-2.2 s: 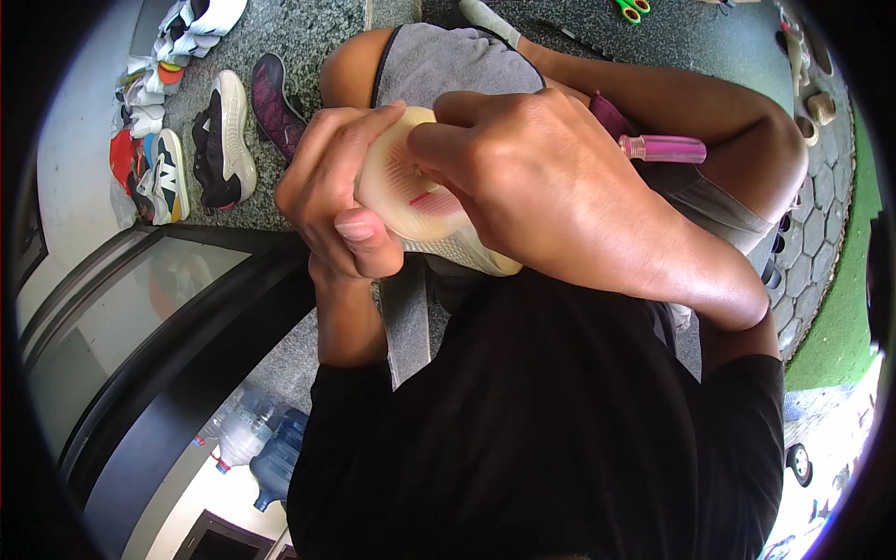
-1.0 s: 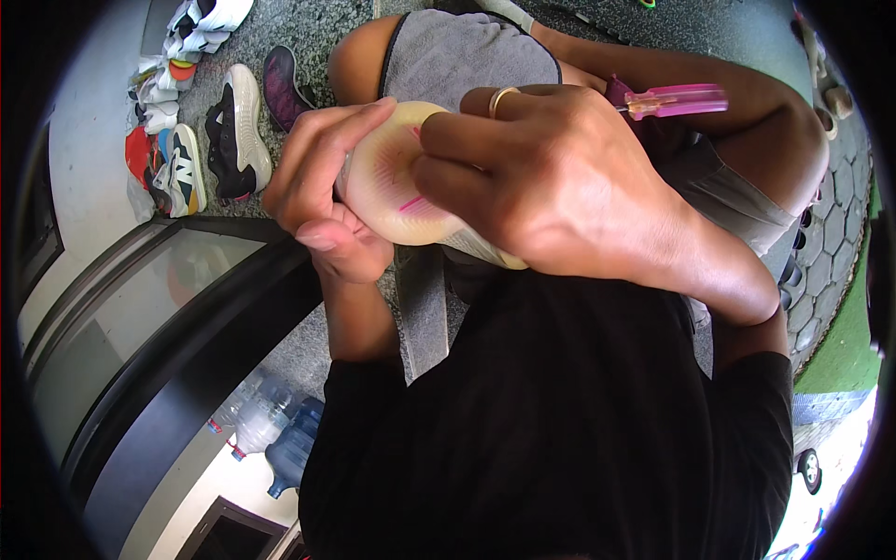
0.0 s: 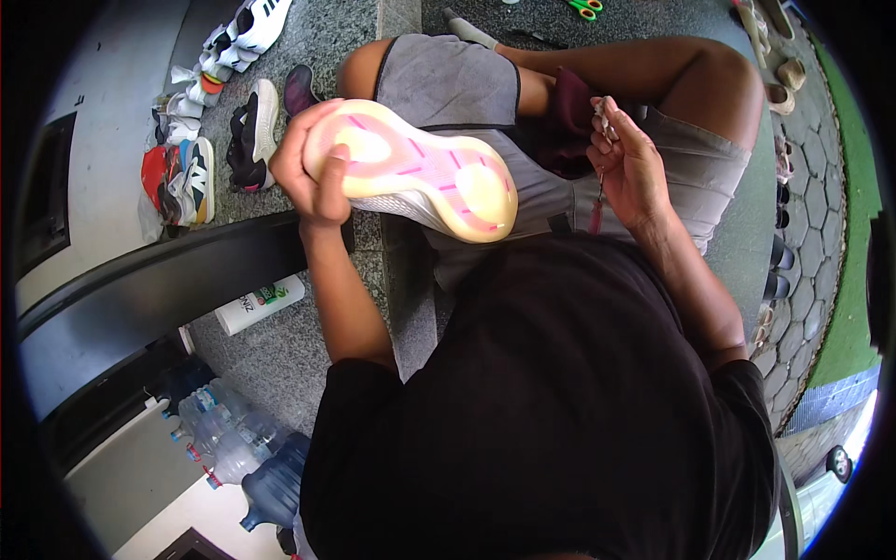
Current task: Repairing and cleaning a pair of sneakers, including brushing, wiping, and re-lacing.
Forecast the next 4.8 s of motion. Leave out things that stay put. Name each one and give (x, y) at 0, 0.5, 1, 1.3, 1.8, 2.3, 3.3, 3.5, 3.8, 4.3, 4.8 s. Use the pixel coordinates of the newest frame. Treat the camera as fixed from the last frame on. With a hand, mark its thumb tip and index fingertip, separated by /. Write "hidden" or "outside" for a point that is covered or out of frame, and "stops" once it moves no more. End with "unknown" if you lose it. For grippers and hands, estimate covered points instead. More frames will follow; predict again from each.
black and cream sneaker with pink and yellow sole: (413, 172) (422, 183) (428, 171) (428, 170) (430, 170) (423, 181) (428, 176) (431, 173) (430, 174) (434, 172) (436, 169)
small white cleaning wad: (602, 112) (495, 143) (398, 131) (400, 133) (403, 135) (483, 54) (463, 126) (459, 141) (453, 163) (473, 134) (460, 149)
pink-handled screwdriver: (598, 203) (571, 150) (536, 94) (533, 92) (534, 93) (548, 99) (575, 113) (583, 115) (577, 111) (591, 93) (578, 83)
left hand: (338, 148)/(332, 105) (345, 115)/(371, 85) (359, 95)/(389, 80) (366, 93)/(397, 79) (369, 93)/(400, 78) (345, 112)/(367, 88) (356, 103)/(379, 81) (364, 101)/(388, 81) (357, 104)/(383, 81) (362, 101)/(386, 79) (366, 99)/(393, 77)
right hand: (611, 104)/(597, 101) (507, 139)/(497, 137) (428, 136)/(413, 126) (430, 135)/(409, 124) (436, 136)/(419, 126) (501, 52)/(493, 53) (483, 168)/(466, 156) (487, 172)/(473, 161) (487, 165)/(471, 155) (493, 134)/(494, 127) (489, 145)/(489, 140)

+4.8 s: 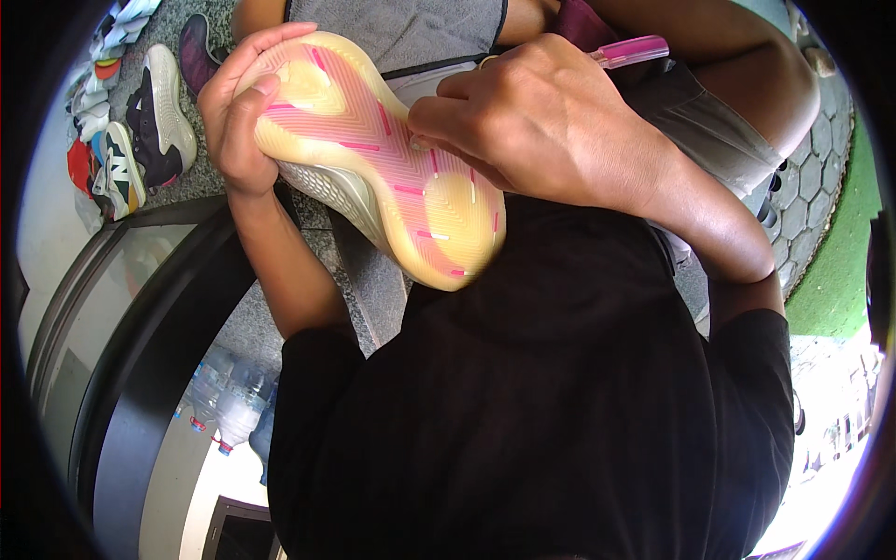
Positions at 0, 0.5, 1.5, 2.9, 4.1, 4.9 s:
black and cream sneaker with pink and yellow sole: (384, 160) (381, 160) (383, 160) (372, 154) (369, 140) (366, 151)
small white cleaning wad: (417, 141) (421, 133) (431, 115) (430, 146) (392, 143) (393, 161)
pink-handled screwdriver: (619, 55) (615, 69) (614, 68) (570, 114) (528, 93) (530, 91)
left hand: (261, 80)/(303, 23) (261, 81)/(304, 26) (256, 83)/(298, 25) (343, 339)/(332, 324) (766, 144)/(775, 147) (524, 113)/(539, 108)
right hand: (463, 135)/(462, 124) (468, 158)/(472, 152) (450, 112)/(438, 97) (431, 207)/(431, 127) (396, 219)/(391, 134) (402, 215)/(385, 123)

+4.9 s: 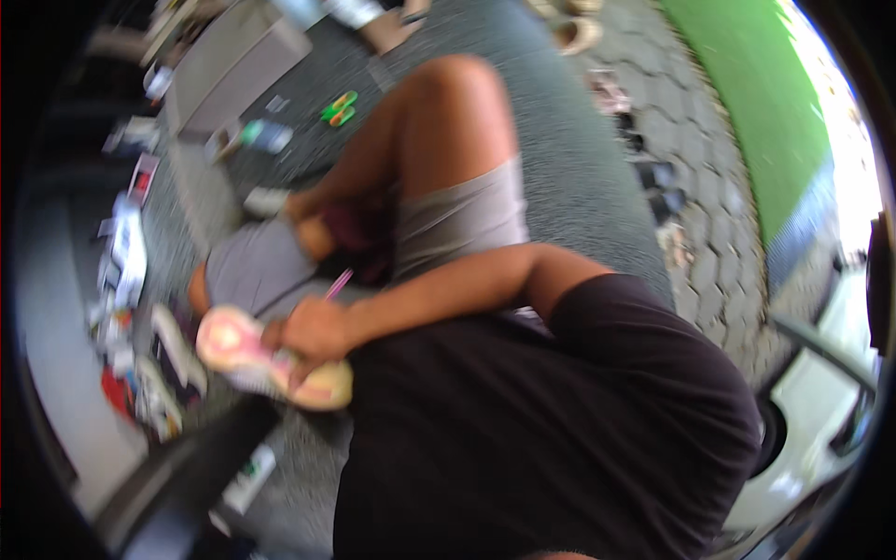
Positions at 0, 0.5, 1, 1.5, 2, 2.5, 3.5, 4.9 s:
black and cream sneaker with pink and yellow sole: (270, 364) (270, 375) (266, 364) (267, 365) (267, 366) (267, 367) (263, 365) (200, 370)
small white cleaning wad: (284, 364) (285, 370) (265, 314) (244, 328) (254, 303) (285, 335) hidden hidden
pink-handled screwdriver: (337, 287) (346, 290) (355, 242) (328, 249) (347, 217) (360, 247) (364, 254) hidden
left hand: (387, 286)/(398, 274) (261, 434)/(250, 415) (220, 354)/(209, 334) (219, 357)/(208, 336) (220, 357)/(209, 336) (223, 353)/(210, 330) (223, 338)/(212, 324) (181, 398)/(143, 370)
right hand: (300, 390)/(277, 346) (292, 369)/(286, 359) (272, 309)/(269, 302) (252, 322)/(252, 317) (258, 294)/(260, 292) (293, 330)/(287, 327) (300, 333)/(294, 333) (261, 162)/(260, 148)

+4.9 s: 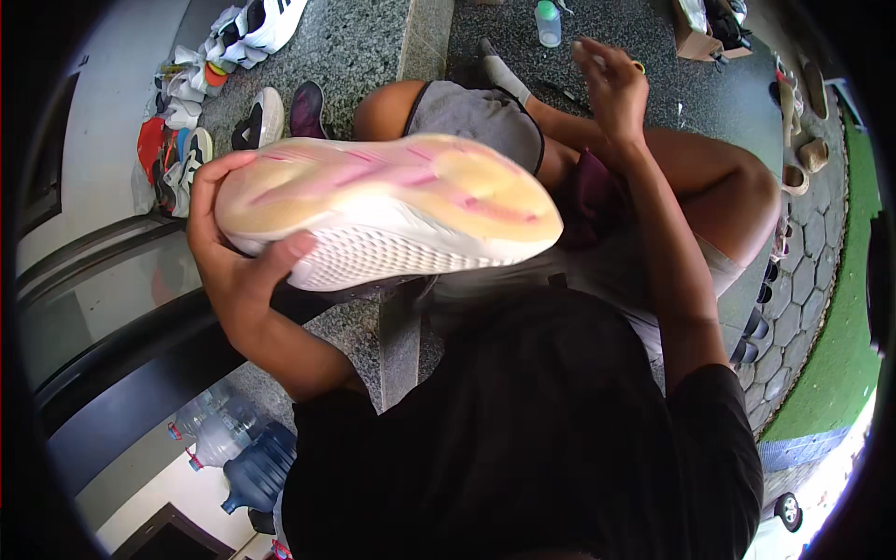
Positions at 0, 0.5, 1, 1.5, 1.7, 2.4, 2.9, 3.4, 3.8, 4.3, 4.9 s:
black and cream sneaker with pink and yellow sole: (385, 217) (417, 182) (447, 165) (460, 222) (461, 205) stops
small white cleaning wad: hidden (554, 29) (532, 37) (464, 107) (456, 100) (444, 74) (430, 66) (450, 81) (448, 72) stops
pink-handled screwdriver: hidden (577, 104) (604, 63) stops
left hand: (327, 239)/(268, 150) (306, 195)/(298, 172) (344, 217)/(380, 191) (421, 265)/(424, 275) (381, 174)/(383, 166) (419, 70)/(425, 77) (435, 72)/(425, 47) (432, 76)/(438, 62) (442, 80)/(437, 58) (434, 79)/(435, 66) (434, 72)/(433, 60)
right hand: (576, 55)/(581, 43) (551, 33)/(556, 23) (530, 35)/(514, 30) (467, 118)/(455, 104) (461, 110)/(448, 89) (465, 80)/(457, 68) (448, 76)/(446, 72) (466, 76)/(443, 70) (542, 6)/outside (553, 11)/(556, 4) (537, 32)/(572, 2)

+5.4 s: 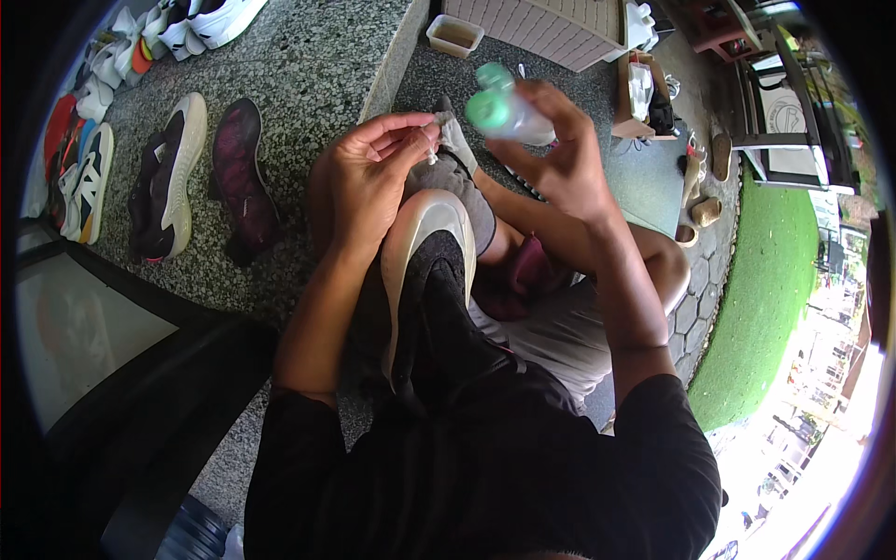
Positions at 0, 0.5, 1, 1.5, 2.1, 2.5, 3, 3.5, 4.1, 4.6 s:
black and cream sneaker with pink and yellow sole: (434, 294) (434, 294) (434, 294) (434, 294) (434, 294) (424, 316) (372, 330) (372, 331) (376, 328) (377, 325)
small white cleaning wad: (435, 137) (450, 144) (449, 148) (438, 143) (429, 157) (492, 195) (403, 268) (391, 315) (389, 295) (388, 278)
small clear bottle with green cap: (515, 118) (487, 118) (485, 120) (508, 115) (499, 121) stops
left hand: (433, 134)/(430, 115) (440, 132)/(431, 102) (441, 135)/(427, 97) (426, 137)/(429, 122) (412, 147)/(410, 122) (433, 285)/(434, 198) (338, 250)/(324, 209) (353, 250)/(341, 212) (361, 246)/(349, 210) (348, 237)/(348, 206)
right hand: (500, 143)/(496, 97) (512, 134)/(487, 88) (510, 134)/(484, 98) (495, 115)/(520, 92) (431, 157)/(416, 144) (489, 199)/(481, 187) (419, 284)/(411, 271) (411, 317)/(407, 308) (419, 310)/(417, 301) (402, 280)/(403, 271)

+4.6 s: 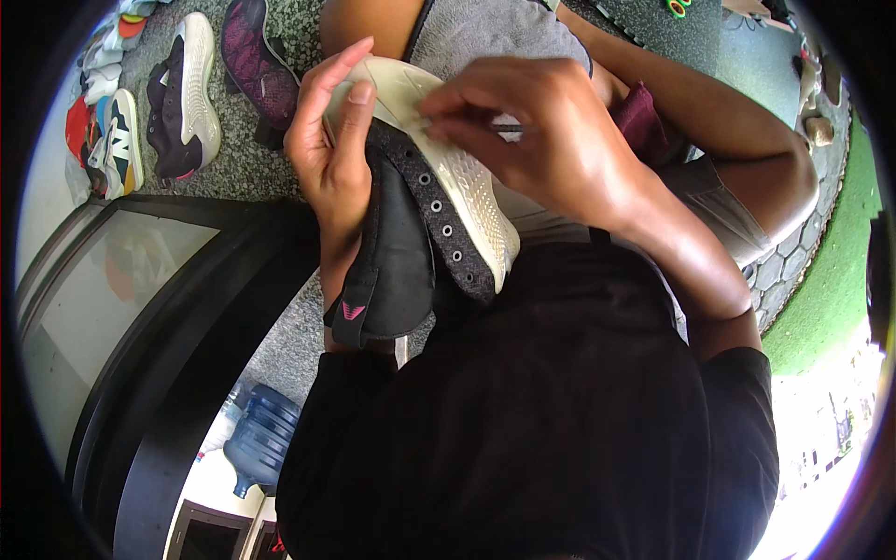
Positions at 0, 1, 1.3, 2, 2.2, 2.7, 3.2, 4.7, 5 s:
black and cream sneaker with pink and yellow sole: (423, 193) (423, 189) (418, 186) (498, 305) (519, 314) (523, 303) (492, 287) (483, 184) (481, 183)
small white cleaning wad: (424, 126) (485, 138) (404, 80) (579, 304) (597, 341) (586, 260) (646, 103) hidden hidden
left hand: (368, 85)/(364, 49) (368, 85)/(371, 51) (390, 100)/(350, 37) (592, 339)/(566, 264) (612, 332)/(583, 274) (614, 267)/(580, 200) (576, 202)/(534, 122) outside/(522, 5) (445, 1)/(523, 1)
right hand: (447, 127)/(445, 114) (506, 137)/(500, 126) (415, 80)/(411, 68) (594, 296)/(594, 277) (605, 328)/(629, 310) (613, 238)/(631, 228) (669, 101)/(668, 88) (481, 123)/(483, 107) (494, 148)/(497, 149)

